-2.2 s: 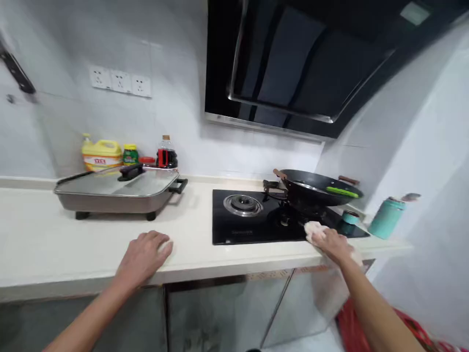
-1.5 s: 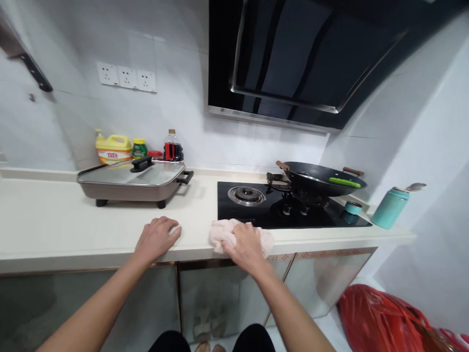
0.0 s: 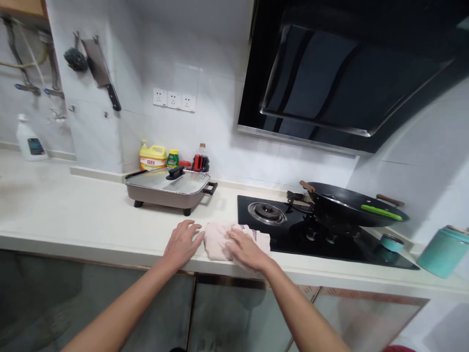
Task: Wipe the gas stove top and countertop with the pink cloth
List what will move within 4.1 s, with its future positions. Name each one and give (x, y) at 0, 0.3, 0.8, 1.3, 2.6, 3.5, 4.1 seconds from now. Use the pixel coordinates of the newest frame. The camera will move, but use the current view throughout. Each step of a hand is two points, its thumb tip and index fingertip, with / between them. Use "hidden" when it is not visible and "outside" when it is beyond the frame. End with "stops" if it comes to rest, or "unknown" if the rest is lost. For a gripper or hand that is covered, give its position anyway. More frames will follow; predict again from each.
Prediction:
pink cloth: (236, 242) (240, 248) (244, 226) (244, 202) (228, 229) (224, 207) (260, 235)
left hand: (202, 234)/(202, 230) (242, 252)/(234, 239) (247, 226)/(242, 216) (253, 206)/(252, 200) (239, 231)/(236, 221) (231, 202)/(228, 204) (273, 242)/(271, 231)
right hand: (228, 245)/(227, 235) (287, 241)/(284, 239) (291, 253)/(290, 245) (292, 261)/(291, 246) (291, 255)/(292, 246) (291, 252)/(291, 245) (296, 245)/(294, 240)

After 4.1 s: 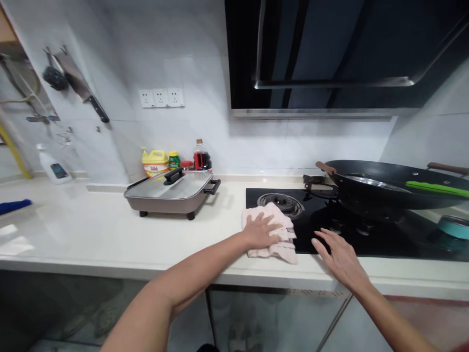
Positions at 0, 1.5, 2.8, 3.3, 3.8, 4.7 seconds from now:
pink cloth: (270, 233) (131, 258) (198, 270) (103, 261) (148, 264) (272, 268)
left hand: (285, 241)/(284, 226) (124, 283)/(135, 249) (189, 283)/(195, 265) (88, 285)/(103, 254) (136, 285)/(144, 261) (270, 270)/(273, 265)

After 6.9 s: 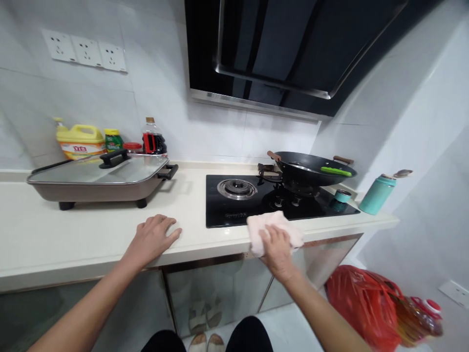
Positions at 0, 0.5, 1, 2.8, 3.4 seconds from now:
pink cloth: (273, 233) (224, 238) (303, 227) hidden (289, 224)
right hand: (261, 247)/(260, 232) (213, 248)/(205, 240) (294, 243)/(291, 225) unknown

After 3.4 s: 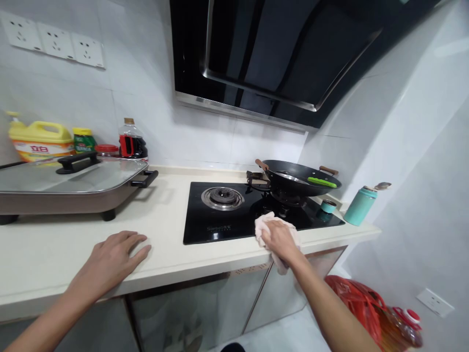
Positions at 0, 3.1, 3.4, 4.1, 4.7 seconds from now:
pink cloth: (276, 238) hidden hidden (202, 224) (227, 223)

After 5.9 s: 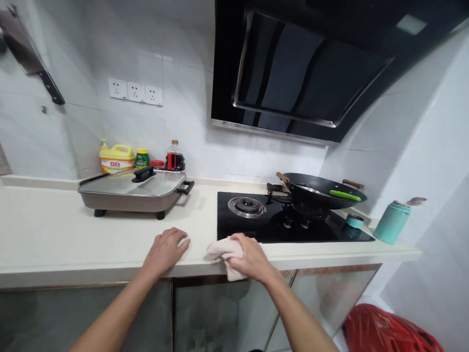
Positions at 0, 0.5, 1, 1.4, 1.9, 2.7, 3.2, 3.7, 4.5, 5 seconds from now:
pink cloth: (228, 255) (282, 240) (196, 257) (239, 255) (240, 251) (258, 236) (235, 235) (223, 213) (216, 204) (208, 229)
left hand: (186, 240)/(186, 240) (188, 241)/(189, 241) (182, 229)/(186, 235) (186, 237)/(187, 239) (187, 242)/(188, 241) (187, 244)/(188, 242) (189, 245)/(190, 242) (190, 248)/(192, 244) (192, 252)/(193, 247) (189, 242)/(187, 229)
right hand: (230, 260)/(228, 242) (281, 242)/(285, 234) (189, 265)/(193, 247) (242, 256)/(238, 244) (245, 256)/(243, 243) (278, 217)/(280, 210) (222, 234)/(234, 221) (216, 211)/(219, 206) (210, 202)/(210, 196) (203, 225)/(202, 220)

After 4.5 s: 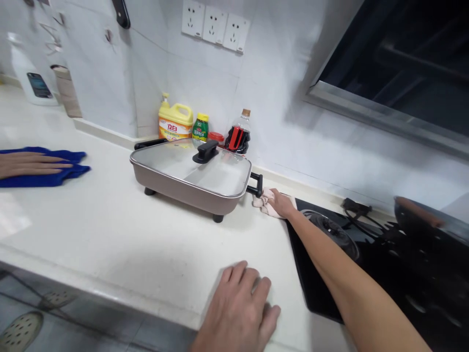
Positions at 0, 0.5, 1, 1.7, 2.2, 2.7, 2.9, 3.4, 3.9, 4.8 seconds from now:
pink cloth: (273, 203) (269, 243) (271, 280) (262, 245) (249, 196) (264, 233) (263, 259) (204, 278) (248, 290) (316, 308)
left hand: (269, 304)/(272, 297) (267, 286)/(262, 258) (267, 295)/(267, 265) (299, 262)/(284, 236) (264, 198)/(253, 187) (295, 247)/(281, 227) (306, 288)/(287, 255) (250, 300)/(248, 266) unknown
right hand: (269, 199)/(269, 191) (270, 242)/(266, 230) (314, 261)/(296, 244) (363, 309)/(354, 281) (371, 322)/(364, 289) (371, 310)/(361, 285) (372, 306)/(362, 282) (371, 304)/(363, 281) outside/(406, 340) outside/(414, 348)

